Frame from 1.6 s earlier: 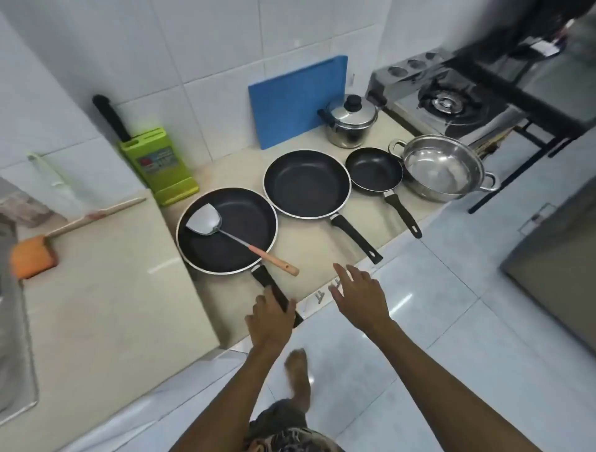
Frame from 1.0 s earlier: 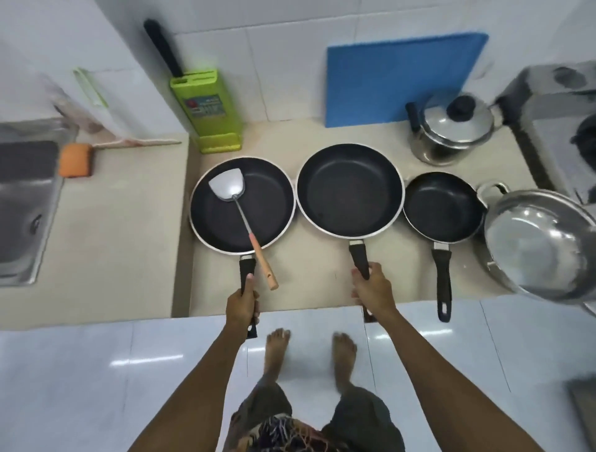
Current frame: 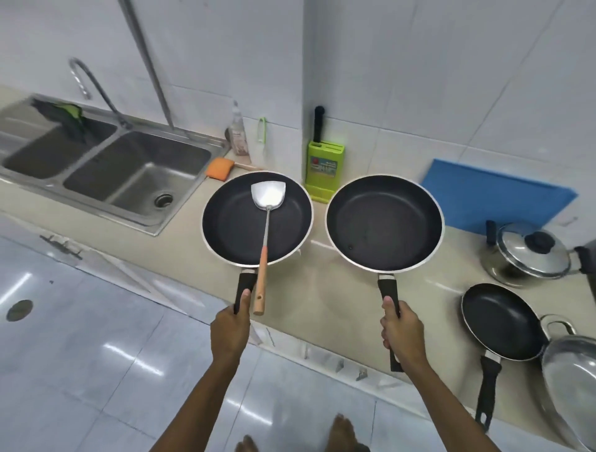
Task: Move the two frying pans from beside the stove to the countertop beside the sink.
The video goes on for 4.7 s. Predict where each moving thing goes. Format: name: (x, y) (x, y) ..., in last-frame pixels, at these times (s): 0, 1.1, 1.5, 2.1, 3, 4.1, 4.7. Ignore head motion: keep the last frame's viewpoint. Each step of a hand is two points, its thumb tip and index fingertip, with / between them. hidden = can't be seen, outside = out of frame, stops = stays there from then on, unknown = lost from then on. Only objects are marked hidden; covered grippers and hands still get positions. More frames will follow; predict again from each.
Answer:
large black frying pan: (258, 219) outside outside outside outside outside outside
large black frying pan: (385, 224) (20, 171) outside outside outside outside outside
metal spatula with wooden handle: (265, 242) outside outside outside outside outside outside
left hand: (246, 290)/(249, 321) outside outside outside outside outside outside
right hand: (387, 299)/(384, 316) (68, 229)/(69, 239) outside/(2, 191) outside outside outside outside

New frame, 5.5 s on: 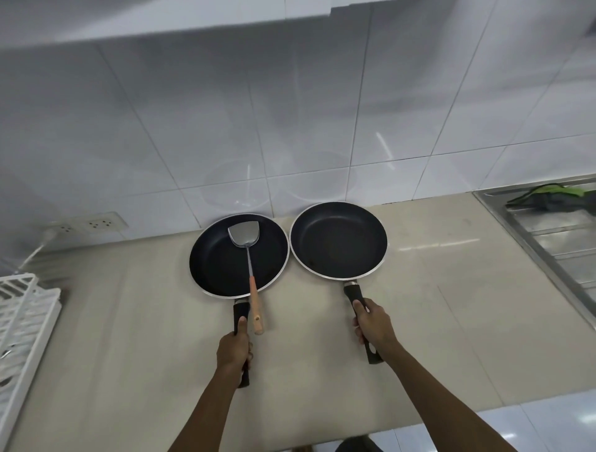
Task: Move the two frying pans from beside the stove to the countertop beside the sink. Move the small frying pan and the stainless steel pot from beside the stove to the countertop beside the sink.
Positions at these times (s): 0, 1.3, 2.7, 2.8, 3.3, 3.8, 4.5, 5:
left hand: (242, 320)/(250, 345) (292, 395)/(296, 426) outside outside outside outside outside outside
right hand: (357, 302)/(353, 307) (389, 367)/(385, 363) outside outside outside outside outside outside

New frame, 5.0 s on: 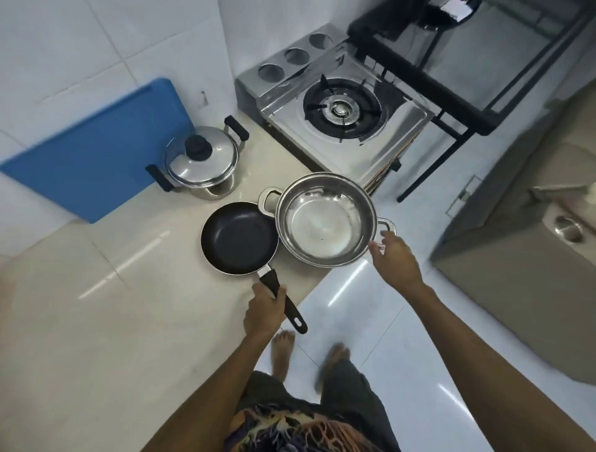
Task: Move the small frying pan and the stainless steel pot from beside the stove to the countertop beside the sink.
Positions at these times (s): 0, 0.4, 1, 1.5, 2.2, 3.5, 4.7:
small black frying pan: (239, 239) (236, 240) (234, 245) (184, 303) outside hidden hidden
shallow stainless steel pot: (326, 220) (324, 221) (322, 225) (297, 256) outside hidden hidden
left hand: (284, 286)/(268, 291) (296, 287)/(297, 300) (281, 295)/(290, 312) (239, 370)/(253, 379) outside unknown
right hand: (371, 244)/(381, 238) (376, 224)/(385, 219) (371, 231)/(372, 234) (347, 263)/(349, 267) outside unknown

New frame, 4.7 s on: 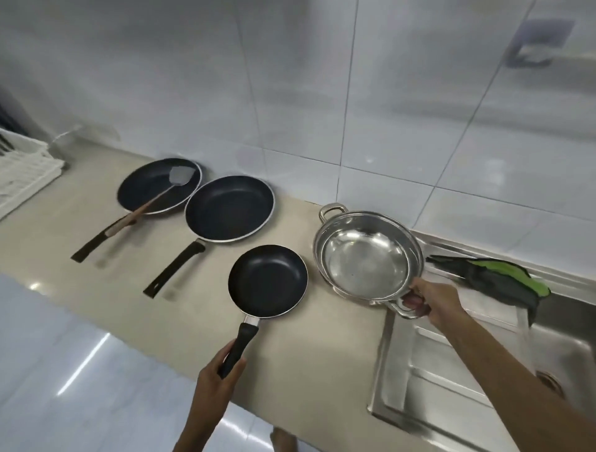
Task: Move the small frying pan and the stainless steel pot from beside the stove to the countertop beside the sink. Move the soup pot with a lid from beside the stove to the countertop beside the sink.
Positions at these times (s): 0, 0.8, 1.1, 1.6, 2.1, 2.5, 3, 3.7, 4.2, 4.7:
small black frying pan: (268, 281) (264, 262) (264, 260) (264, 261) (264, 260) (272, 267) stops
shallow stainless steel pot: (368, 257) (345, 237) (344, 235) stops
left hand: (245, 358)/(241, 341) (235, 328)/(232, 310) (234, 327)/(233, 309) (233, 326)/(231, 311) (233, 334)/(223, 317) (281, 386)/(265, 354) outside unknown
right hand: (406, 290)/(412, 292) (372, 261)/(378, 263) (373, 257)/(378, 258) (371, 256)/(373, 261) (375, 279)/(386, 271) (394, 375)/(404, 346) outside unknown

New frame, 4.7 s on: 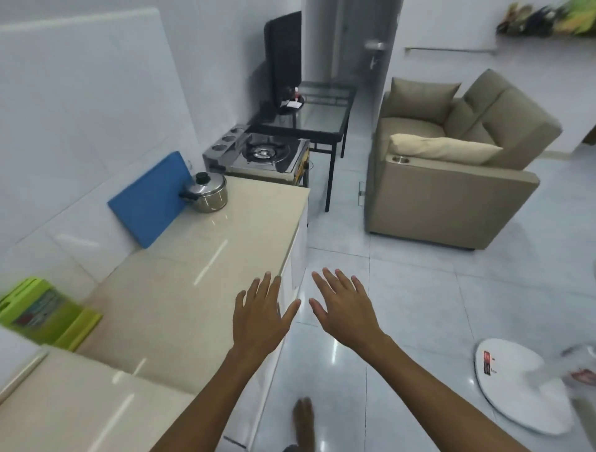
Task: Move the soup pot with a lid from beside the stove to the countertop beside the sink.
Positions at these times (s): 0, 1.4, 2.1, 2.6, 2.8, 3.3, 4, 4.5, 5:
lidded steel soup pot with black handles: (207, 192) (207, 192) (208, 191) (197, 218) (183, 253) outside hidden hidden hidden
left hand: (296, 301)/(276, 278) (200, 182)/(190, 192) (194, 196)/(191, 199) (186, 225)/(183, 222) (176, 271)/(164, 275) outside unknown
right hand: (312, 302)/(318, 276) (226, 159)/(224, 160) (219, 162)/(216, 166) (203, 177)/(198, 182) (185, 198)/(176, 203) outside unknown

